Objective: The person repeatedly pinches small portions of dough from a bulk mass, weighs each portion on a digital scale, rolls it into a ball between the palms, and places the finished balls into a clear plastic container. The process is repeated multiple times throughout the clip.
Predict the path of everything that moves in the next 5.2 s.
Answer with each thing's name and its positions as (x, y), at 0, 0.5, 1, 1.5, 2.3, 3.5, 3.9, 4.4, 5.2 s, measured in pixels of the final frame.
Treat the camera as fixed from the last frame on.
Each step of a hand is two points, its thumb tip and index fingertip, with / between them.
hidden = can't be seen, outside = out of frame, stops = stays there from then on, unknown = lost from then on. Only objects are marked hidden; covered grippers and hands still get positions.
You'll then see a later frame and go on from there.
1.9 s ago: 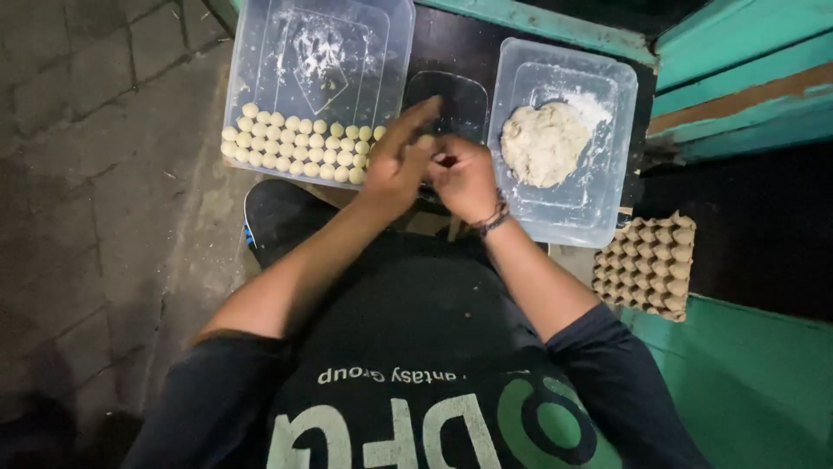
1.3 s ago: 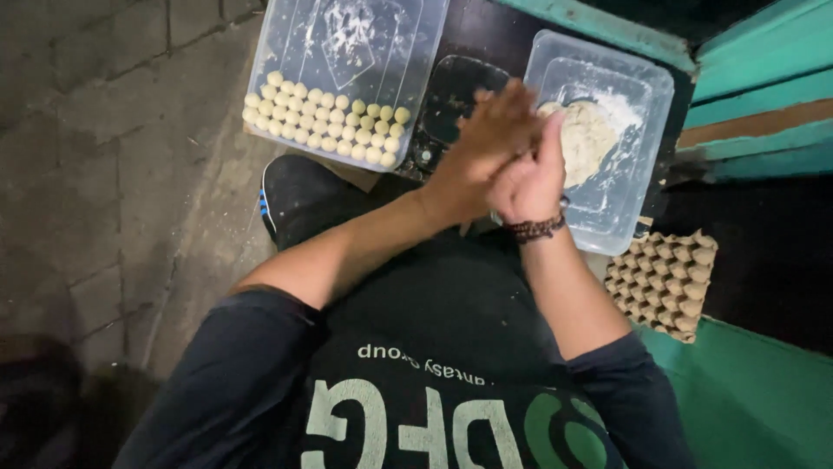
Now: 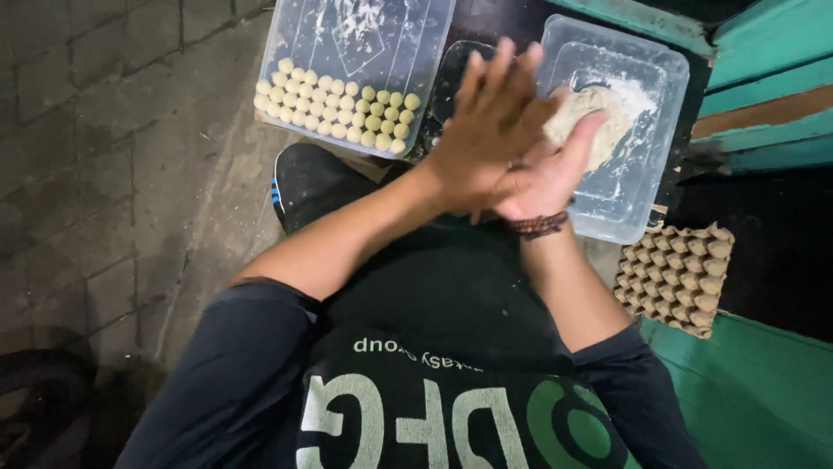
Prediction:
left hand: (545, 176)/(554, 87) (546, 253)/(599, 186) (538, 159)/(555, 93) (537, 235)/(576, 163) (529, 167)/(542, 93) (540, 230)/(573, 149) (540, 205)/(561, 127) (538, 219)/(557, 130) (526, 167)/(512, 80)
right hand: (571, 119)/(503, 64) (543, 119)/(483, 74) (578, 99)/(507, 111) (618, 99)/(553, 44) (599, 148)/(553, 120) (569, 110)/(512, 74) (546, 157)/(531, 84) (568, 109)/(490, 64) (553, 118)/(462, 117)

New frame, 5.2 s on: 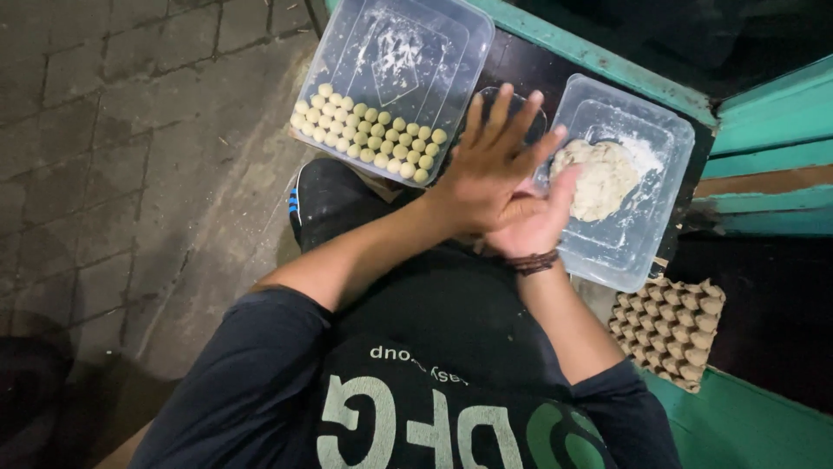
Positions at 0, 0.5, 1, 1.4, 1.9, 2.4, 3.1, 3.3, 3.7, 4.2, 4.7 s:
small dough ball: hidden hidden hidden (511, 173) (316, 80) (313, 86) (308, 94) stops
left hand: (555, 207)/(554, 129) (551, 240)/(580, 162) (533, 173)/(531, 104) (517, 184)/(515, 163) (326, 83)/(316, 72) (309, 95)/(309, 102) (309, 96)/(289, 71) (352, 116)/(345, 93) (442, 206)/(444, 203) (453, 242)/(439, 252) (453, 248)/(445, 246)
right hand: (583, 165)/(503, 156) (583, 152)/(518, 109) (523, 159)/(487, 142) (540, 150)/(508, 118) (589, 148)/(561, 139) (674, 224)/(668, 218) (620, 187)/(630, 166) (606, 185)/(611, 163) (618, 181)/(619, 175) (612, 182)/(613, 180) (611, 184)/(619, 173)

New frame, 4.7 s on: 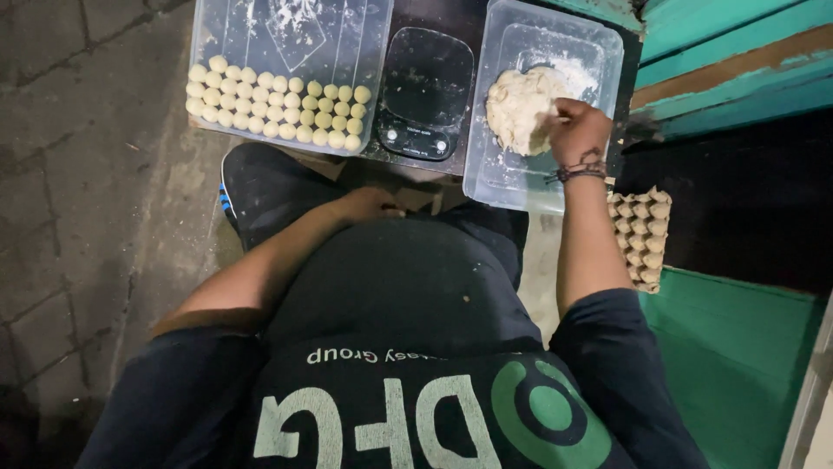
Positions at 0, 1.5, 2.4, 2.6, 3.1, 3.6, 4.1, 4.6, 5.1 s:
small dough ball: hidden (462, 99) (429, 99) (429, 99) (429, 99) (432, 100) (433, 104) hidden hidden
left hand: (406, 214)/(397, 213) (397, 220)/(403, 206) (395, 217)/(401, 202) (391, 218)/(400, 201) (396, 216)/(402, 204) (395, 215)/(398, 202) (390, 209)/(399, 197) (412, 78)/(429, 63) (491, 134)/(497, 93)
right hand: (551, 114)/(557, 102) (457, 105)/(453, 90) (504, 95)/(506, 98) (512, 101)/(510, 109) (489, 78)/(475, 81) (432, 104)/(437, 97) (428, 106)/(429, 96) (404, 130)/(400, 126) (504, 98)/(454, 62)

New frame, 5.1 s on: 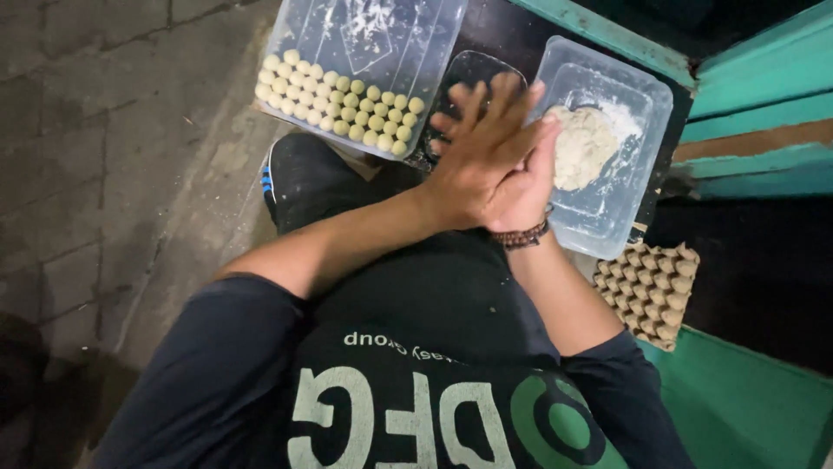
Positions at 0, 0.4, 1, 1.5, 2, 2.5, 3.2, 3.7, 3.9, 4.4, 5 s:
left hand: (534, 157)/(548, 118) (533, 230)/(562, 148) (551, 251)/(582, 166) (538, 189)/(544, 108) (561, 259)/(580, 178) (547, 187)/(547, 108) (545, 191)/(538, 117) (535, 238)/(572, 156) (542, 194)/(536, 119) (534, 235)/(568, 154) (518, 219)/(527, 137)
right hand: (549, 127)/(507, 87) (548, 233)/(576, 151) (535, 189)/(500, 116) (596, 142)/(522, 100) (555, 203)/(537, 113) (585, 138)/(507, 115) (583, 132)/(512, 96) (588, 121)/(517, 80) (577, 125)/(502, 88) (568, 109)/(499, 67) (571, 124)/(493, 81)

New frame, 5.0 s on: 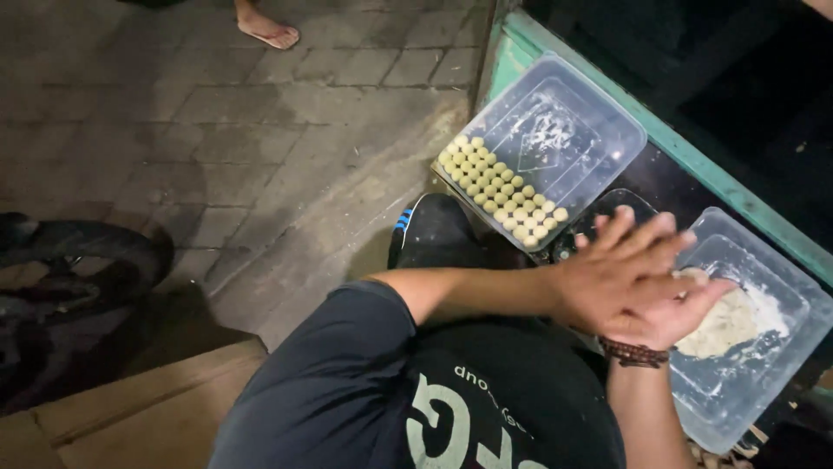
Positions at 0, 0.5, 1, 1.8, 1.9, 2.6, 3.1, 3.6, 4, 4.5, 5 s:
small dough ball: hidden hidden (616, 268) (478, 132) (479, 135) (483, 137) stops
left hand: (654, 345)/(700, 278) (648, 280)/(674, 215) (616, 283)/(633, 265) (477, 138)/(476, 132) (476, 136)/(475, 135) (463, 143)/(460, 142) (546, 236)/(556, 227) (547, 307)/(550, 307) stops
right hand: (735, 286)/(672, 222) (624, 260)/(607, 236) (668, 254)/(623, 222) (674, 269)/(634, 248) (680, 274)/(639, 251) (770, 358)/(764, 361) (721, 358)/(724, 352) (669, 323)/(692, 327) (675, 320)/(689, 326) (670, 330)/(690, 321) (677, 336)/(688, 333)

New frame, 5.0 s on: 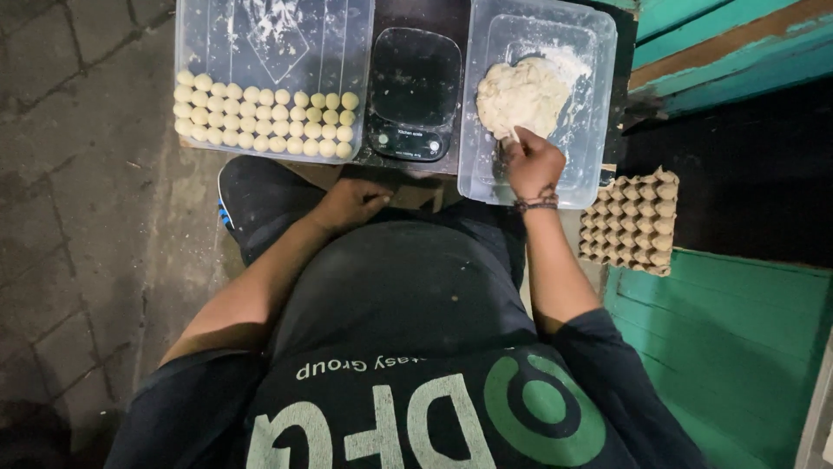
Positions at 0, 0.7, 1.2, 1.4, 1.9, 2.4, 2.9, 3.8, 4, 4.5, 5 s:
small irregular dough piece: hidden hidden hidden hidden hidden (525, 132) (432, 97) (418, 96) stops
right hand: (510, 141)/(516, 132) (505, 136)/(511, 136) (503, 136)/(508, 137) (502, 139)/(509, 138) (513, 142)/(518, 138) (529, 126)/(539, 119) (422, 102)/(424, 98) (456, 98)/(439, 77) (515, 101)/(507, 99) (507, 134)/(520, 129) (536, 109)/(536, 109)

